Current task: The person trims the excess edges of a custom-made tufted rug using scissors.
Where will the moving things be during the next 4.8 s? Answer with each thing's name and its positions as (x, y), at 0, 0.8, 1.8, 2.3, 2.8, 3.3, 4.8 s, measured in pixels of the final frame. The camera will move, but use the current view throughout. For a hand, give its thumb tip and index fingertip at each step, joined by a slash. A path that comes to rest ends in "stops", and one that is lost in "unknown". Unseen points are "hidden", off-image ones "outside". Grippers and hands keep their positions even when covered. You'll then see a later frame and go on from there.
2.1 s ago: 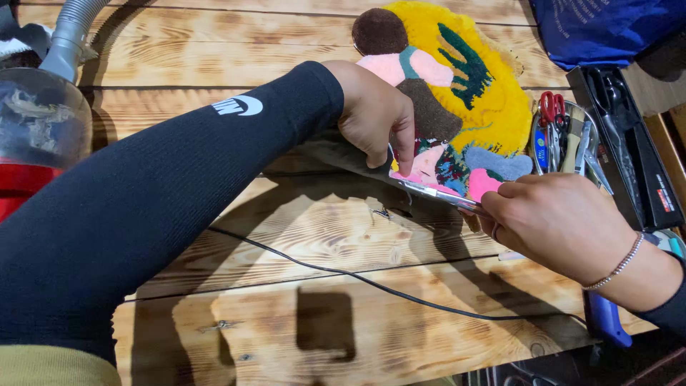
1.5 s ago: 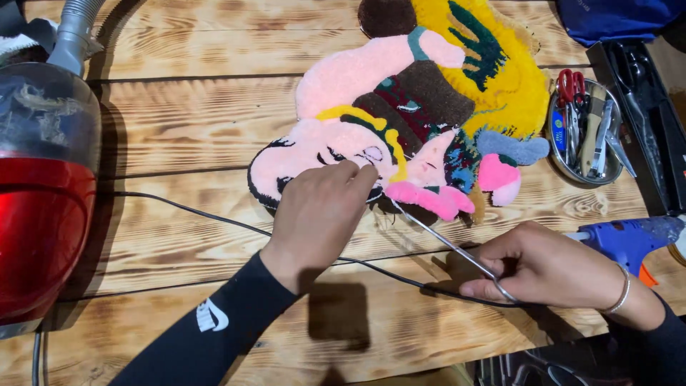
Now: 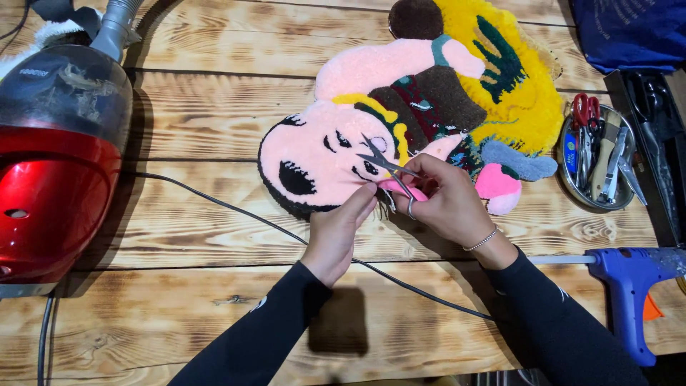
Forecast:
silver metal scissors: (390, 170) (435, 148) (434, 242) (437, 235) (435, 233) (434, 230) (440, 234)
left hand: (368, 191)/(373, 182) (402, 200)/(408, 191) (396, 187)/(394, 182) (399, 189)/(398, 182) (400, 192)/(399, 185) (400, 193)/(400, 186) (399, 197)/(403, 195)
right hand: (395, 200)/(402, 180) (413, 183)/(426, 175) (427, 290)/(441, 300) (430, 278)/(474, 291) (428, 273)/(463, 292) (425, 270)/(468, 286) (440, 274)/(456, 281)

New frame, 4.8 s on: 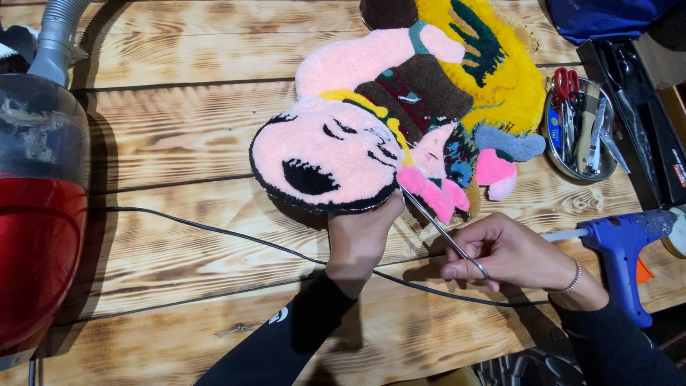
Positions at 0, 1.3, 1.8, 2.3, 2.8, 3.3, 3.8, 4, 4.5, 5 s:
left hand: (398, 201)/(402, 198) (396, 201)/(408, 200) (396, 201)/(403, 203) (405, 200)/(405, 193) (404, 201)/(404, 194) (403, 199)/(400, 188) (406, 189)/(398, 174) stops
right hand: (447, 273)/(462, 278) (446, 264)/(481, 275) (441, 268)/(475, 281) (440, 265)/(475, 282) (439, 266)/(467, 284) (437, 274)/(467, 288) (441, 267)/(472, 283) (441, 269)/(474, 285) (440, 272)/(482, 286) (439, 264)/(473, 284)

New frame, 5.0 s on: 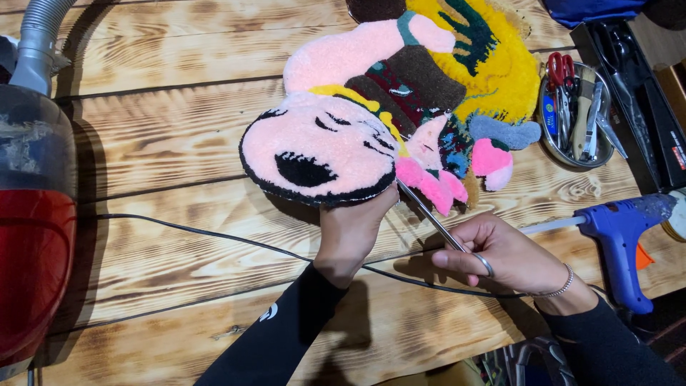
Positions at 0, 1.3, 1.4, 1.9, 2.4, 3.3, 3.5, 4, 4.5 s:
silver metal scissors: (441, 227) (435, 222) (431, 225) (421, 226) (419, 231) (420, 231) (415, 235) (410, 234) (410, 234)
left hand: (399, 189)/(394, 174) (390, 187)/(387, 171) (387, 188)/(389, 176) (382, 190)/(385, 181) (384, 189)/(377, 172) (389, 194)/(380, 170) (388, 196)/(380, 170) (387, 197)/(379, 172) (382, 194)/(377, 173)
right hand: (436, 260)/(471, 278) (433, 254)/(455, 271) (425, 257)/(448, 277) (413, 260)/(438, 282) (408, 265)/(436, 283) (409, 261)/(416, 283) (400, 263)/(407, 281) (394, 262)/(427, 287) (393, 263)/(423, 289)

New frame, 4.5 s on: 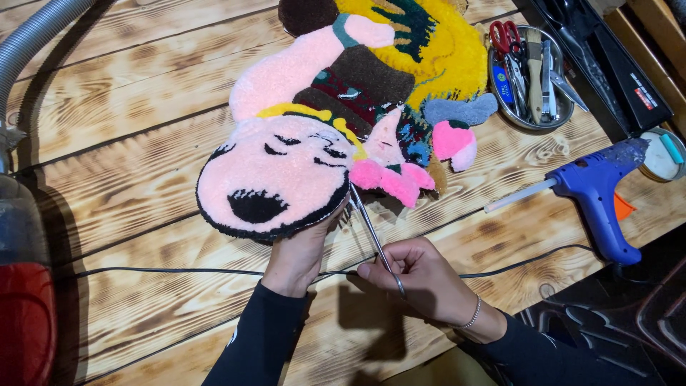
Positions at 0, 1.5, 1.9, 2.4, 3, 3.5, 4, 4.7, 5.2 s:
colorful tufted cartoon rug: (344, 103) (342, 104) (337, 103) (340, 108) (344, 120) (346, 121) (340, 123) (345, 117) (272, 98)
silver metal scissors: (375, 237) (375, 238) (371, 238) (390, 240) (423, 254) (436, 208) (375, 164) (371, 157) (330, 140)
left hand: (340, 203)/(334, 181) (360, 210)/(364, 201) (322, 195)/(343, 203) (340, 215)/(354, 201) (364, 229)/(372, 213) (360, 236)/(358, 208) (363, 240)/(355, 235) (302, 195)/(307, 189) (299, 222)/(283, 202)
right hand: (363, 269)/(396, 290) (359, 266)/(387, 286) (359, 272)/(365, 287) (379, 279)/(394, 299) (418, 298)/(445, 318) (415, 251)/(458, 263) (385, 199)/(392, 174) (376, 189)/(380, 169) (337, 161)/(344, 144)

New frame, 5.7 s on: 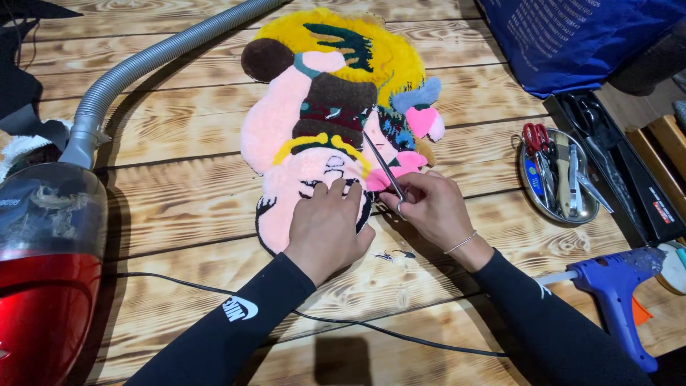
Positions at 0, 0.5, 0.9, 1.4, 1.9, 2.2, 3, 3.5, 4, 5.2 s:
colorful tufted cartoon rug: (331, 121) (333, 117) (334, 114) (333, 108) (334, 106) stops
silver metal scissors: (387, 170) (423, 227) (413, 221) (409, 220) (407, 220) (407, 222) (412, 217) (413, 220) (415, 220) (422, 212)
left hand: (366, 231)/(353, 194) (356, 223)/(367, 187) (360, 218)/(372, 187) (361, 214)/(374, 183) (360, 213)/(371, 183) (362, 213)/(373, 183) (365, 211)/(376, 182) stops
right hand: (384, 200)/(397, 191) (422, 263)/(474, 255) (411, 255)/(459, 253) (407, 250)/(446, 258) (411, 239)/(426, 257) (408, 246)/(419, 264) (421, 234)/(436, 249) (412, 248)/(436, 260) (417, 252)/(437, 266) (433, 227)/(451, 239)

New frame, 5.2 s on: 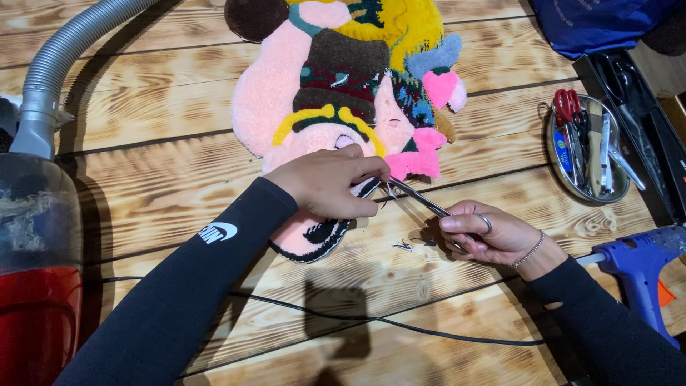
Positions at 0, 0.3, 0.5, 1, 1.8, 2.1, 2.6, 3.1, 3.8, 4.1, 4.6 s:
silver metal scissors: (431, 206) (432, 207) (433, 220) (428, 215) stops
right hand: (444, 222)/(463, 235) (446, 227)/(469, 242) (440, 251)/(458, 262) (432, 246)/(468, 255) (432, 243)/(466, 251) (430, 247)/(460, 255) (430, 245)/(446, 257) (429, 246)/(436, 259) (429, 246)/(447, 257) (429, 243)/(438, 253) (429, 244)/(447, 256)

